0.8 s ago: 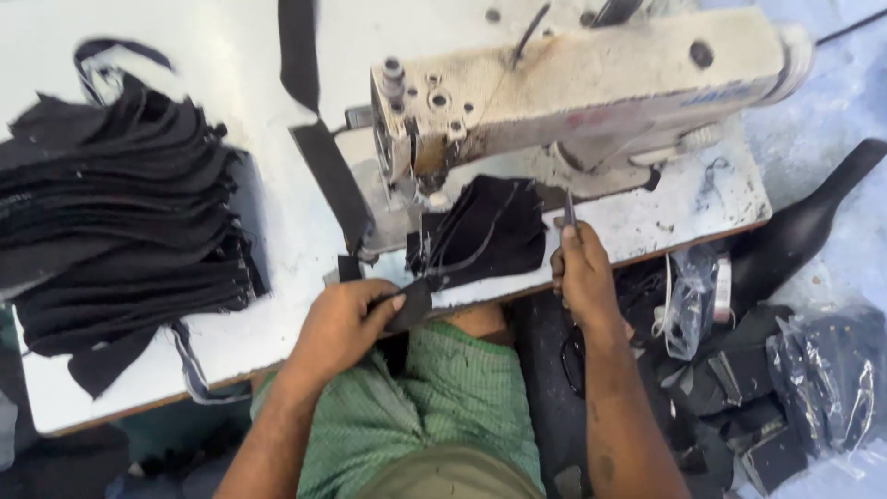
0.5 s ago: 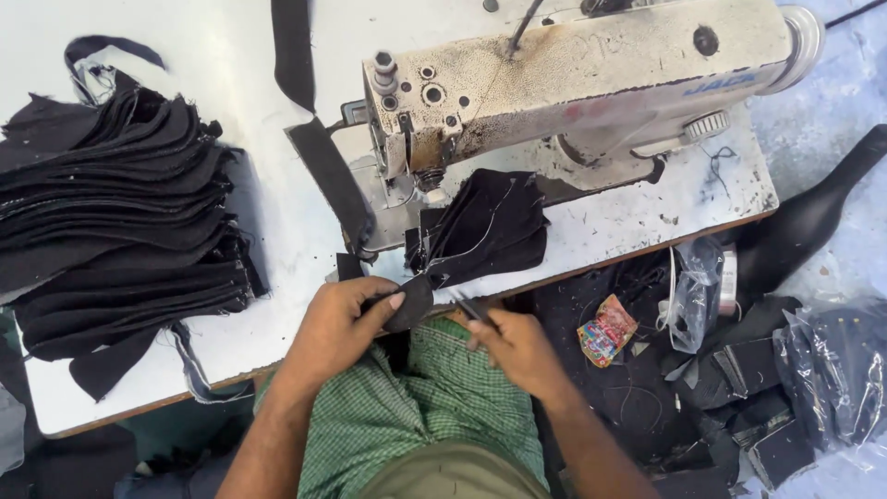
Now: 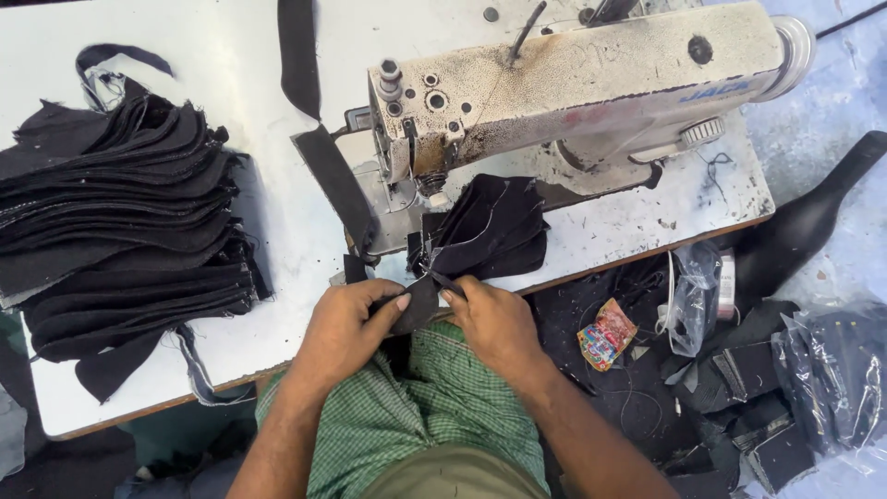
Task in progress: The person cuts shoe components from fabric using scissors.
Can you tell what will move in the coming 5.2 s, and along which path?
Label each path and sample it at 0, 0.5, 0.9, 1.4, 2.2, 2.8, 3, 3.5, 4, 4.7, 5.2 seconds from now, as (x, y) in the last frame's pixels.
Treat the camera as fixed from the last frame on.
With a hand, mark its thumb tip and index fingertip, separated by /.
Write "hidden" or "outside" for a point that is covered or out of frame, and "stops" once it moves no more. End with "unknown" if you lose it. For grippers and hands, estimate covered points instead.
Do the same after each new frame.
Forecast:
black-handled scissors: (488, 316) (483, 310) (481, 309) (479, 307) (473, 307) (468, 318) (466, 310) (493, 344) (456, 347) (490, 353) (582, 206)
black fabric strip: (401, 304) (398, 303) (397, 302) (397, 300) (398, 300) (398, 300) (395, 296) (334, 310) (345, 316) (342, 306) (340, 304)
left hand: (403, 303)/(402, 296) (404, 301)/(404, 295) (402, 301)/(401, 291) (400, 298)/(399, 290) (401, 303)/(400, 296) (401, 301)/(400, 292) (399, 301)/(397, 293) (374, 344)/(376, 332) (357, 375)/(363, 355) (382, 351)/(357, 302) (386, 335)/(355, 295)
right hand: (446, 296)/(458, 295) (439, 292)/(456, 291) (437, 287)/(457, 290) (439, 291)/(450, 287) (436, 284)/(451, 288) (435, 286)/(440, 292) (435, 276)/(443, 291) (493, 291)/(477, 315) (428, 342)/(428, 339) (471, 355)/(475, 340) (586, 212)/(582, 175)

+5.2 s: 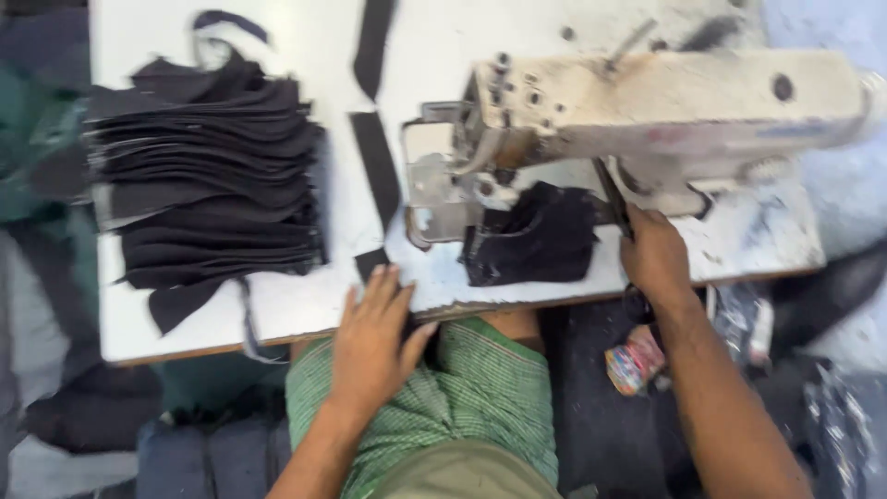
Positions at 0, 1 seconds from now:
black fabric strip: (384, 288) (381, 308)
left hand: (427, 324)/(404, 281) (477, 342)/(476, 322)
right hand: (629, 240)/(630, 203) (530, 300)/(495, 210)

